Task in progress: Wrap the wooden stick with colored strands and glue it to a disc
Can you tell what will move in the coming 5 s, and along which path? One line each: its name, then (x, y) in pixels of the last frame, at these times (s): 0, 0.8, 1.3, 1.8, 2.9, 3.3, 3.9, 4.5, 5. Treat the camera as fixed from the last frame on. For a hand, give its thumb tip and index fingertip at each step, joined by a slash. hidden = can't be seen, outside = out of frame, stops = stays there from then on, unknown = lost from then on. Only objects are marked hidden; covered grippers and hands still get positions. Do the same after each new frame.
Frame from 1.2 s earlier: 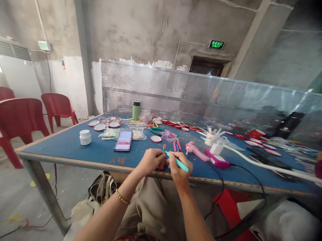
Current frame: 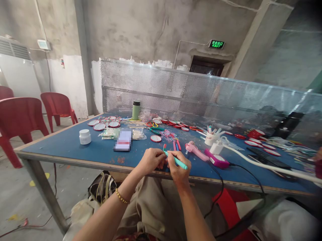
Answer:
teal marker pen: (177, 161) (176, 161) (177, 161) (178, 161) (178, 161) (179, 161) (185, 162) (181, 163) (179, 162)

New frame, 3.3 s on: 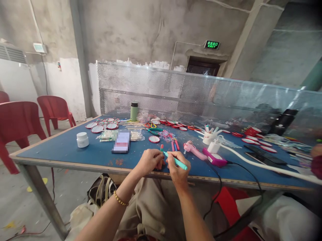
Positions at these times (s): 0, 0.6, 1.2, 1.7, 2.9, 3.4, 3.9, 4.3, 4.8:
teal marker pen: (176, 161) (185, 162) (179, 163) (178, 163) (188, 155) (179, 150) (182, 155) stops
pink-purple marker pen: (173, 147) (173, 147) (173, 147) (173, 147) (173, 147) (173, 147) (173, 147) (172, 148) (180, 149)
right hand: (170, 153)/(168, 157) (173, 153)/(170, 155) (170, 154)/(167, 157) (169, 154)/(166, 157) (195, 160)/(179, 151) (183, 152)/(177, 152) (185, 137)/(182, 138) (168, 145)/(170, 141) (166, 141)/(163, 138)

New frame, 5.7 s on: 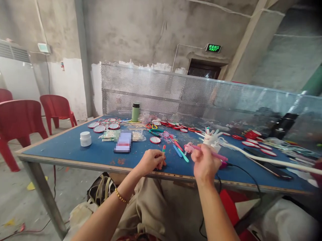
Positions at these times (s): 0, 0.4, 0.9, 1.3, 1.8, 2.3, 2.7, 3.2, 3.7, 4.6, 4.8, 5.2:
pink-purple marker pen: (214, 153) (194, 152) (177, 161) stops
right hand: (201, 143)/(199, 147) (183, 144)/(181, 143) (168, 153)/(166, 155) stops

